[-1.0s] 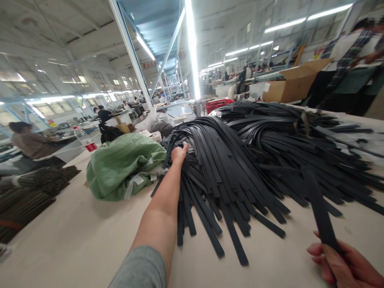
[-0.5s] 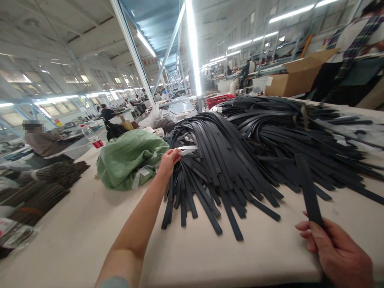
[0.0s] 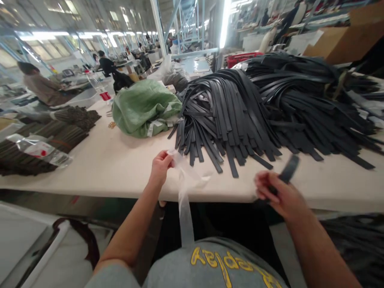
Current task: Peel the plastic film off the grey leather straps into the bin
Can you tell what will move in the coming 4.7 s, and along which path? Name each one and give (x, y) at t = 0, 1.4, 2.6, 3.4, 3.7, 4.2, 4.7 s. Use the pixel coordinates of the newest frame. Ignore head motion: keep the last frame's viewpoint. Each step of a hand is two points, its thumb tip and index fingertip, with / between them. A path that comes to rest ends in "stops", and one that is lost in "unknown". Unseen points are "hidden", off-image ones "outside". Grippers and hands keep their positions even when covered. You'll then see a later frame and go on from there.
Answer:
dark grey leather strap: (284, 176) (204, 194) (179, 216) (177, 212) (177, 217) (174, 217) (173, 212)
clear plastic sleeve: (185, 182) (100, 201) (152, 207) (149, 211) (151, 209) (154, 211) (150, 213)
left hand: (175, 155)/(173, 155) (99, 202)/(98, 204) (155, 202)/(157, 202) (149, 206)/(151, 208) (152, 206)/(153, 207) (154, 210)/(155, 210) (158, 212)/(160, 214)
right hand: (266, 172)/(256, 179) (202, 215)/(197, 216) (190, 223)/(195, 234) (191, 223)/(194, 233) (188, 226)/(193, 238) (182, 225)/(179, 218) (181, 214)/(175, 200)

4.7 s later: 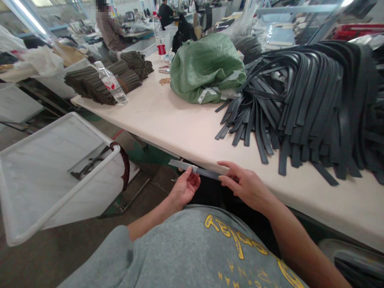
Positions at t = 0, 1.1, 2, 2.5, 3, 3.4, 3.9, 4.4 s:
dark grey leather strap: (207, 174) (208, 174) (202, 187) (187, 202) (259, 184) (318, 234) outside outside
clear plastic sleeve: (185, 166) (200, 173) (198, 184) (183, 196) (229, 209) (303, 251) outside outside
left hand: (191, 169)/(193, 170) (200, 172)/(201, 174) (177, 169)/(185, 168) (173, 151)/(176, 148) (249, 189)/(252, 185) (295, 224)/(289, 224) (305, 264)/(305, 264) (270, 222)/(264, 215)
right hand: (219, 177)/(214, 165) (216, 181)/(209, 171) (221, 189)/(215, 194) (250, 183)/(239, 185) (326, 177)/(305, 170) outside/(356, 207) unknown

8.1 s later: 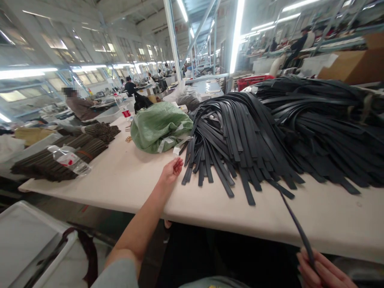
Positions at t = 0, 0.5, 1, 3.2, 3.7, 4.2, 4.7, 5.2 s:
dark grey leather strap: hidden (221, 205) (200, 204) (236, 182) (236, 183) (236, 183) (241, 186) (249, 201)
clear plastic sleeve: (179, 150) (193, 186) (205, 217) (184, 140) (179, 139) stops
clear plastic sleeve: hidden hidden hidden hidden (214, 121) (208, 121) (203, 136) (206, 188)
bunch of clear plastic sleeves: hidden hidden hidden hidden hidden (214, 121) (213, 131) (205, 141)
left hand: (178, 159)/(179, 158) (195, 205)/(199, 203) (212, 229)/(214, 229) (185, 135)/(184, 138) (217, 115)/(216, 117) (209, 120)/(209, 121) (202, 138)/(200, 138) (197, 172)/(196, 170)

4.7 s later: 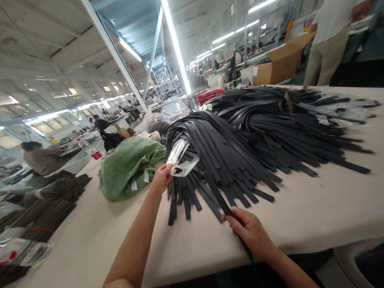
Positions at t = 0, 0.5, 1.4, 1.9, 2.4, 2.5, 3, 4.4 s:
dark grey leather strap: (224, 206) (236, 221) (169, 234) (153, 243) (145, 223) (144, 223) (154, 205) (198, 264)
clear plastic sleeve: (175, 162) (193, 222) (173, 248) (158, 254) (155, 235) (154, 237) (161, 257) (161, 234)
bunch of clear plastic sleeves: (182, 156) (180, 165) stops
left hand: (175, 164)/(173, 165) (178, 207)/(178, 202) (178, 245)/(179, 240) (160, 247)/(160, 223) (164, 252)/(166, 245) (166, 256)/(168, 250) outside/(175, 286) (156, 238)/(156, 240)
right hand: (227, 215)/(224, 221) (229, 213)/(225, 213) (167, 245)/(167, 241) (153, 258)/(156, 254) (140, 236)/(146, 235) (138, 235)/(145, 233) (148, 208)/(149, 211) (215, 287)/outside

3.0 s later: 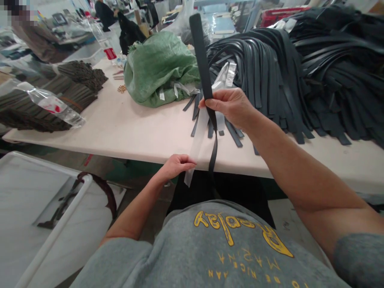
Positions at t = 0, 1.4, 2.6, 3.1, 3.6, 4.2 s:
dark grey leather strap: (209, 100) (226, 156) hidden (183, 178) (183, 177) (187, 178)
clear plastic sleeve: (197, 144) (197, 132) hidden (161, 181) (171, 178) (172, 179)
left hand: (195, 166)/(196, 165) (190, 134)/(194, 134) unknown
right hand: (202, 101)/(201, 105) (238, 168)/(234, 171) unknown

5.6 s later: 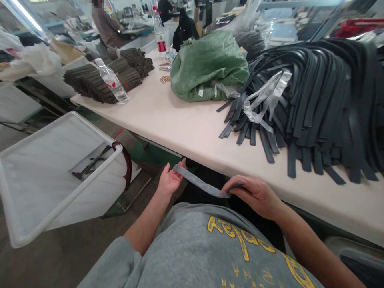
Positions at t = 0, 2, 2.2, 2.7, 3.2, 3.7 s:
dark grey leather strap: (207, 188) hidden hidden outside hidden hidden
clear plastic sleeve: (197, 182) outside outside outside hidden hidden
left hand: (169, 164)/(178, 162) (264, 195)/(263, 190) (253, 199)/(248, 192) unknown

